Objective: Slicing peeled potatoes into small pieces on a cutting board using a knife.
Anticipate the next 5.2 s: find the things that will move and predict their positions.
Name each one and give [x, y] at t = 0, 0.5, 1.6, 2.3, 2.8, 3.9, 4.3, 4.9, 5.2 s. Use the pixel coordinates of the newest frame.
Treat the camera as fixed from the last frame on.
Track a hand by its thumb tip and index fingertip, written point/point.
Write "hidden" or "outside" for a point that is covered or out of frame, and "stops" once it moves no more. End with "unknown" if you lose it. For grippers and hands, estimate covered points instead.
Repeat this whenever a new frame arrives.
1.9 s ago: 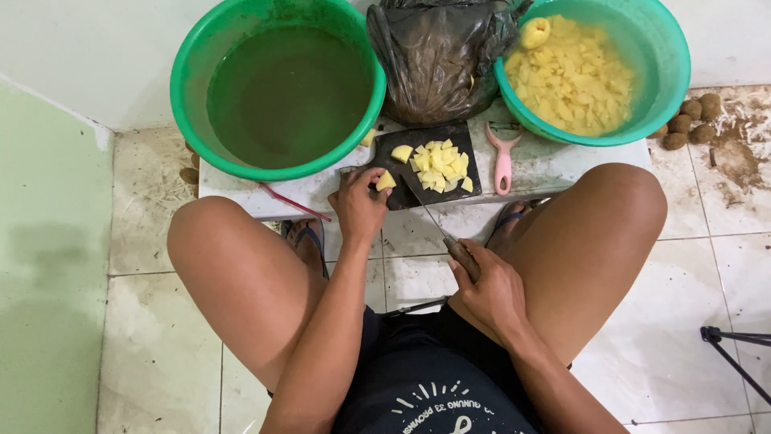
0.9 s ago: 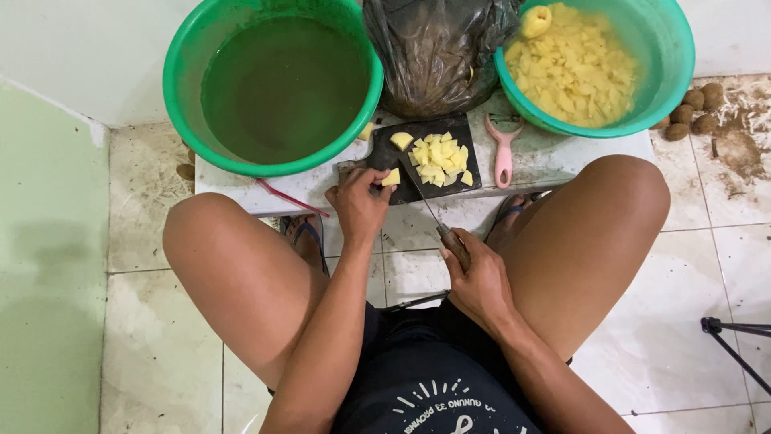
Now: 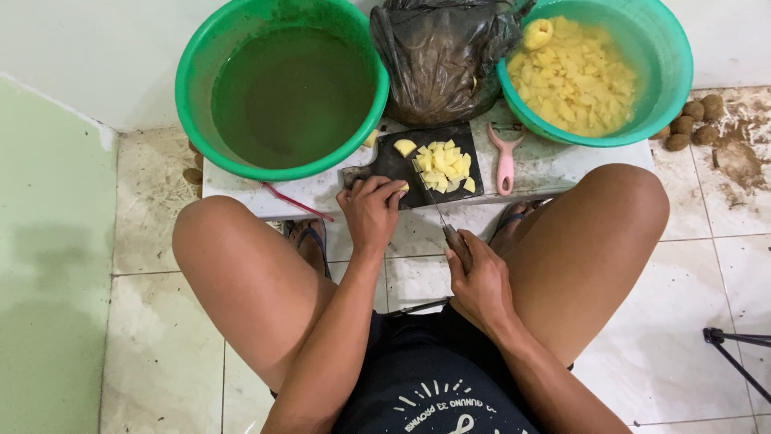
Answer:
kitchen knife: [441, 217] [440, 232] [425, 230] [432, 242] [431, 236] [435, 232] [431, 234] stops
right hand: [448, 252]/[459, 229] [447, 267]/[456, 251] [429, 262]/[438, 244] [439, 278]/[449, 266] [442, 273]/[452, 257] [444, 268]/[455, 250] [441, 272]/[450, 253] [430, 261]/[440, 241] [429, 265]/[442, 246]

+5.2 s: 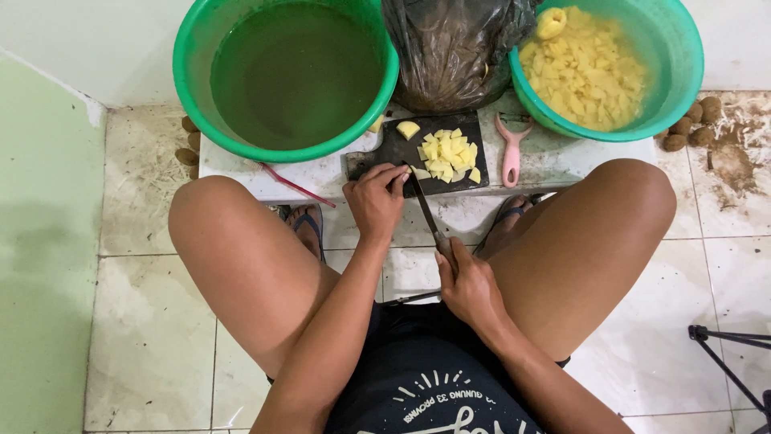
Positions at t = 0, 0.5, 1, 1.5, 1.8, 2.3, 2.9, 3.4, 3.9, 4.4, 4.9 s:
right hand: [436, 256]/[448, 238] [453, 264]/[465, 250] [446, 264]/[455, 248] [434, 254]/[445, 237] [440, 273]/[454, 255] [449, 269]/[460, 254] [435, 256]/[448, 238] [448, 269]/[459, 257] [454, 273]/[462, 260] [443, 269]/[452, 253] [439, 266]/[451, 251]

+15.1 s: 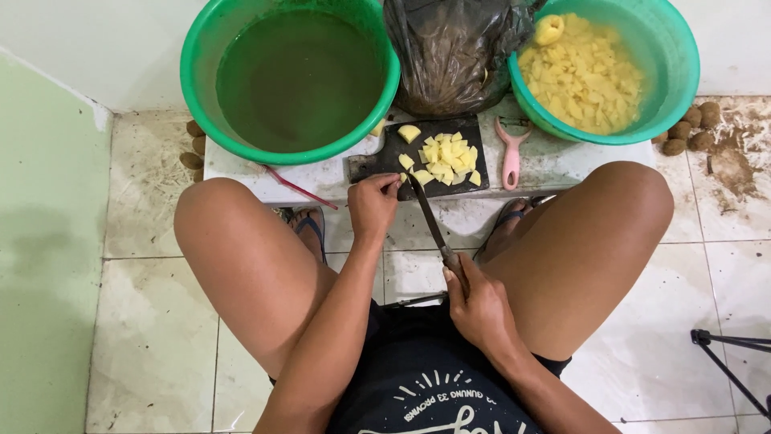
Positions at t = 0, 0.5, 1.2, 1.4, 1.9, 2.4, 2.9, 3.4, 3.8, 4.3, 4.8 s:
kitchen knife: [436, 233] [429, 231] [435, 238] [433, 236] [434, 230] [433, 232] [431, 230] [431, 229] [437, 213] [464, 209] [495, 216]
left hand: [396, 182]/[398, 175] [393, 182]/[396, 174] [397, 181]/[396, 177] [396, 181]/[396, 177] [396, 181]/[397, 177] [396, 179]/[396, 176] [397, 181]/[397, 177] [388, 178]/[391, 172] [385, 183]/[392, 174] [465, 207]/[463, 188] [443, 170]/[440, 154]
right hand: [443, 274]/[453, 256] [433, 267]/[443, 250] [442, 277]/[453, 260] [439, 274]/[452, 258] [440, 269]/[450, 252] [439, 269]/[449, 254] [437, 266]/[446, 250] [436, 263]/[446, 244] [442, 243]/[452, 225] [476, 252]/[483, 222] [511, 262]/[519, 230]

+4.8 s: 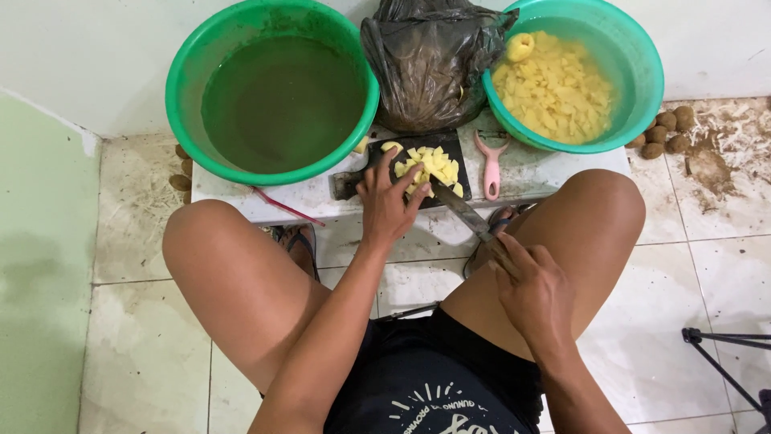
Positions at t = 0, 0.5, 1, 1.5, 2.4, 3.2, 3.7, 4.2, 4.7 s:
kitchen knife: [477, 224] [480, 223] [479, 223] [470, 213] [428, 228] [428, 229] [428, 232] [420, 235] [422, 234]
peeled potato chunk: [361, 145] [368, 145] [369, 149] [377, 151] [378, 166] [380, 179] [389, 183] stops
left hand: [427, 182]/[423, 166] [370, 157]/[371, 137] [369, 157]/[372, 139] [381, 167]/[374, 144] [383, 178]/[372, 163] [378, 180]/[381, 169] [387, 186]/[386, 176] stops
right hand: [495, 268]/[501, 237] [496, 267]/[503, 240] [495, 264]/[503, 239] [482, 257]/[492, 239] [446, 258]/[447, 246] [442, 259]/[448, 246] [435, 266]/[443, 254] [429, 269]/[435, 253] [429, 270]/[437, 251]

